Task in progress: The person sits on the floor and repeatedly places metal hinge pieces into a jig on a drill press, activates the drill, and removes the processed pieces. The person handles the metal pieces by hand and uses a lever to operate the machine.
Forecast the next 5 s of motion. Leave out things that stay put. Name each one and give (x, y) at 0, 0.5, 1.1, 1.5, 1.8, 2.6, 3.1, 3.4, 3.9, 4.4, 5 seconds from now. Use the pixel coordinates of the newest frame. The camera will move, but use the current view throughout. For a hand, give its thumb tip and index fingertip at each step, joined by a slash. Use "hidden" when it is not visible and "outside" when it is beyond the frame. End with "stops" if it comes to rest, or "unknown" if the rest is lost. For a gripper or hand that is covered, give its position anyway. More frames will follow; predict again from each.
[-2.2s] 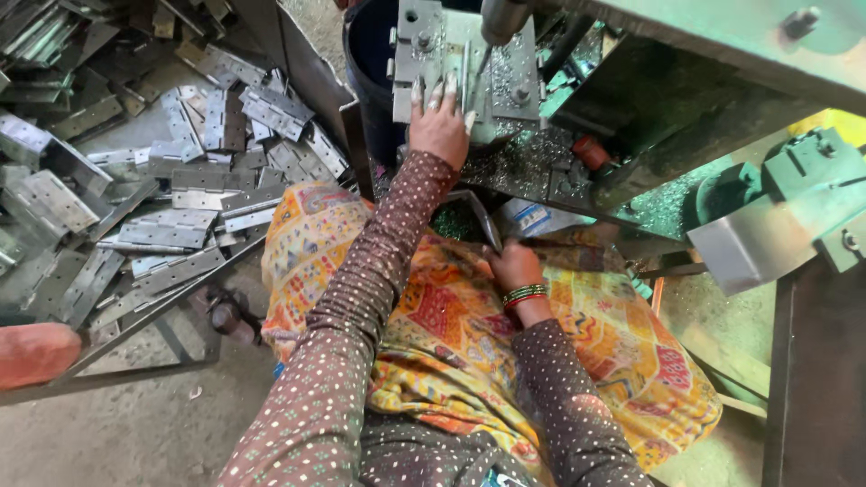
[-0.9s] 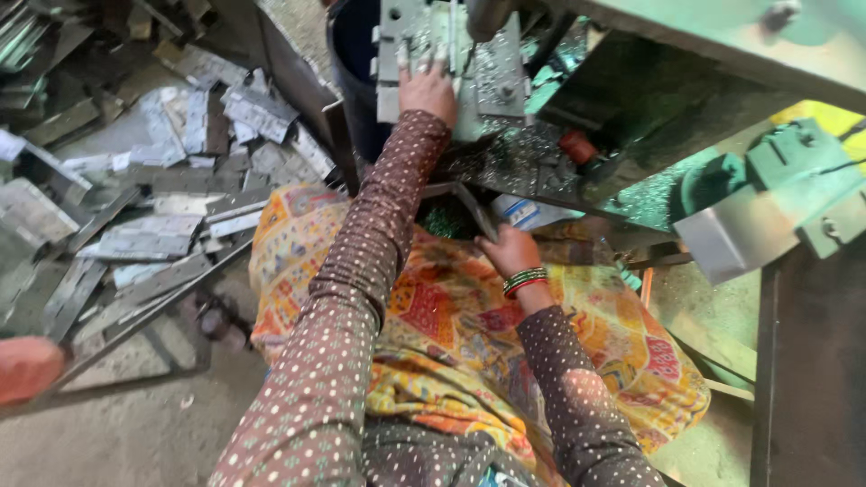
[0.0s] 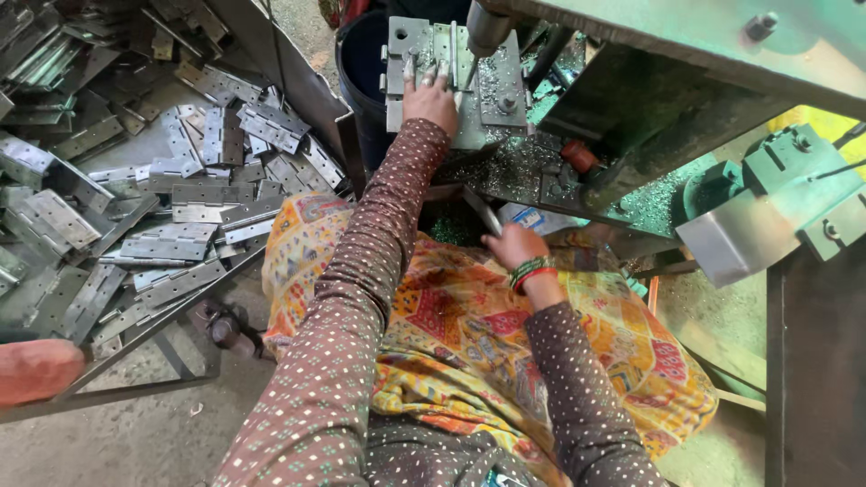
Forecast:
steel hinge: (451, 57) (470, 138) (433, 106) (453, 116) (456, 91) (454, 104) (450, 72) (447, 84) (443, 79) (451, 67) (450, 51)
left hand: (447, 109)/(445, 110) (465, 155)/(464, 148) (430, 131)/(414, 111) (462, 141)/(445, 115) (459, 127)/(445, 109) (453, 137)/(443, 120) (448, 125)/(438, 114) (447, 125)/(440, 114) (441, 129)/(434, 118) (462, 111)/(450, 106) (445, 110)/(442, 110)
right hand: (482, 238)/(504, 242) (482, 230)/(504, 232) (482, 236)/(503, 235) (482, 235)/(503, 233) (482, 237)/(500, 236) (478, 247)/(496, 251) (478, 244)/(499, 248) (480, 230)/(501, 233) (473, 250)/(494, 257) (477, 248)/(497, 256) (483, 237)/(502, 246)

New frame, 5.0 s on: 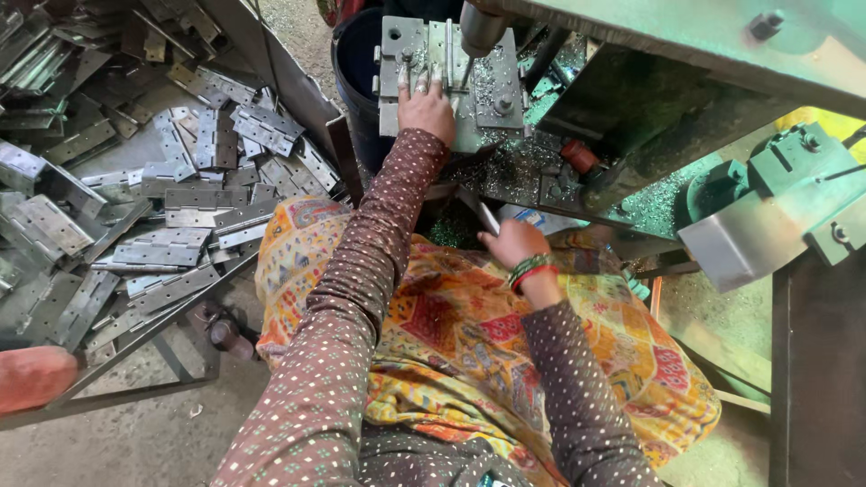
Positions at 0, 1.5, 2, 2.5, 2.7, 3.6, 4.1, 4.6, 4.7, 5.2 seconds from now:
steel hinge: (242, 227) (220, 230) (393, 105) (450, 143) (448, 119) (451, 112) (450, 101) (445, 99) (449, 98) (449, 73)
left hand: (443, 114)/(440, 114) (232, 221)/(231, 211) (396, 132)/(395, 112) (454, 170)/(438, 150) (454, 150)/(442, 131) (452, 145)/(446, 130) (451, 133)/(444, 127) (448, 138)/(442, 128) (449, 137)/(444, 130) (451, 129)/(448, 122)

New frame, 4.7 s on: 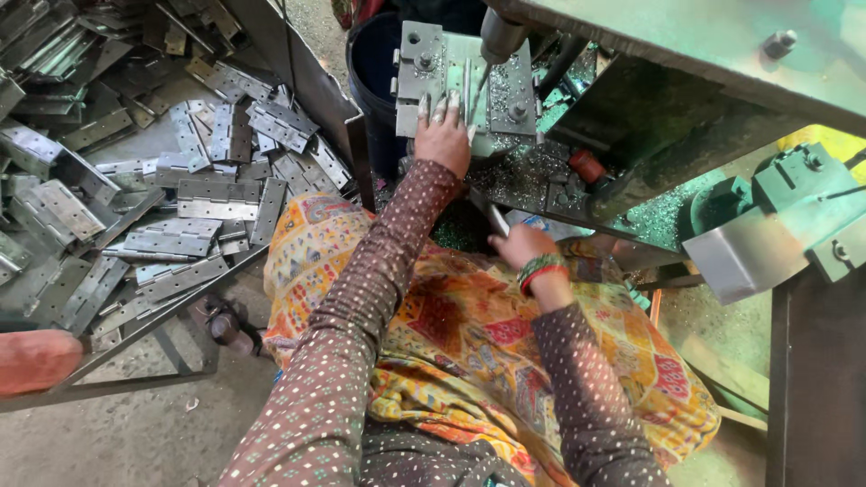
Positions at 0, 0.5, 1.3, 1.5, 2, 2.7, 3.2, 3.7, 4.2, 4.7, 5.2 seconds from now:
steel hinge: (465, 91) (466, 66) (465, 54) (464, 57) (465, 62) (494, 119) (444, 113) (466, 106) (463, 113) (457, 84) (464, 70)
left hand: (462, 131)/(457, 124) (465, 123)/(461, 116) (459, 102)/(456, 100) (458, 108)/(453, 105) (462, 106)/(458, 105) (477, 125)/(469, 114) (434, 133)/(416, 109) (471, 144)/(460, 115) (457, 143)/(453, 129) (458, 129)/(450, 117) (468, 114)/(462, 101)
right hand: (489, 240)/(512, 244) (486, 251)/(506, 258) (487, 245)/(506, 253) (491, 235)/(513, 240) (488, 245)/(508, 253) (489, 226)/(514, 231) (487, 231)/(510, 235) (488, 237)/(510, 243) (486, 242)/(507, 247) (479, 256)/(500, 263) (487, 241)/(508, 246)

